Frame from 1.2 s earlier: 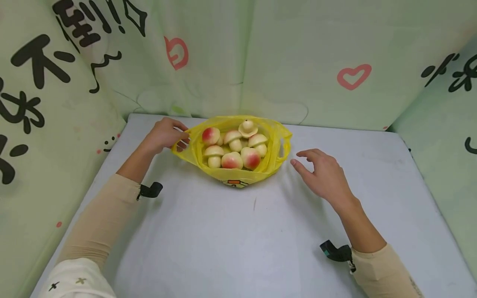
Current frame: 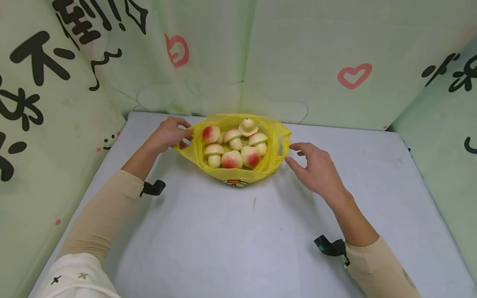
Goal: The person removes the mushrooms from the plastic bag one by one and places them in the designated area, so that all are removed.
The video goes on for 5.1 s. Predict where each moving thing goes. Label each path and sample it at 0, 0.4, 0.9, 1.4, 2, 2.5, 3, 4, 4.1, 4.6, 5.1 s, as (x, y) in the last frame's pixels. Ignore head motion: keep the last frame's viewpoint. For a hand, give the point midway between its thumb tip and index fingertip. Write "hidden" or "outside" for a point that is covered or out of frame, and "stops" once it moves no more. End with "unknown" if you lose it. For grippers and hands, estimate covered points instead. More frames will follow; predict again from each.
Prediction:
right hand: (294, 154) (285, 153) (271, 149) (266, 149) (265, 150) (259, 152) (255, 154) stops

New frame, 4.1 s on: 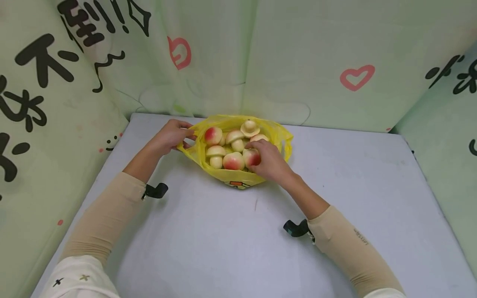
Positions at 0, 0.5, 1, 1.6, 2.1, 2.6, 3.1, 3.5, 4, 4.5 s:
pink and cream peach: (252, 157) (252, 158) (253, 158) (260, 150) (272, 147) (298, 137) (308, 138) (306, 144) (301, 146) (300, 148)
right hand: (254, 158) (255, 158) (257, 156) (264, 150) (277, 145) (302, 136) (313, 136) (311, 143) (306, 145) (304, 147)

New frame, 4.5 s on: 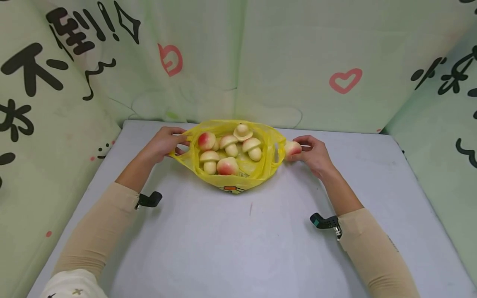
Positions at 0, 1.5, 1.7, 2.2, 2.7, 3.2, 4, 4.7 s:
right hand: (297, 149) (297, 148) (298, 147) (300, 143) (296, 138) (286, 139) (273, 143) (252, 151)

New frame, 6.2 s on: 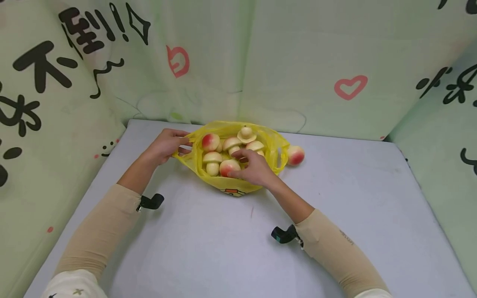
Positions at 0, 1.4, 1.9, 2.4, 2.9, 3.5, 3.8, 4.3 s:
pink and cream peach: (230, 169) (230, 170) (230, 168) (232, 166) (238, 163) (257, 154) (269, 152) (284, 152)
right hand: (237, 165) (235, 168) (235, 167) (236, 165) (243, 162) (262, 154) (274, 150) (289, 149)

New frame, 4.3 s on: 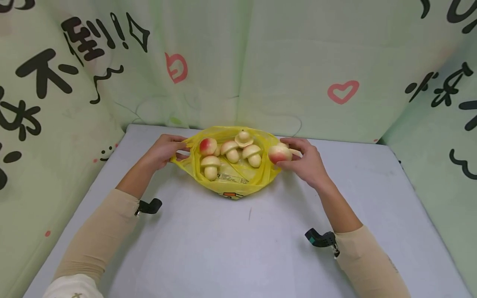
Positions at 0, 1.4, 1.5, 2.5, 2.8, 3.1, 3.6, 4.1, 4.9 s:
pink and cream peach: (280, 154) (309, 163) stops
right hand: (285, 151) (312, 160) (312, 161) (307, 161) (307, 160) (307, 160) (307, 159) (308, 153) (294, 140)

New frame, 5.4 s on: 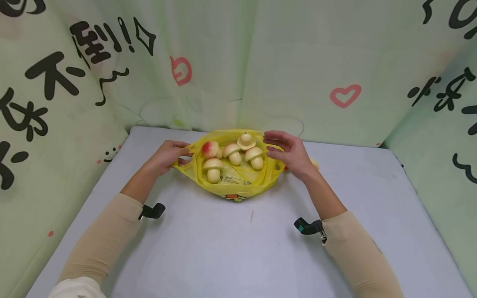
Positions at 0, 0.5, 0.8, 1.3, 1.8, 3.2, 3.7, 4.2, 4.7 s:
right hand: (272, 143) (261, 147) (257, 149) (257, 152) (258, 155) (259, 158) (258, 158) (259, 158) (265, 158)

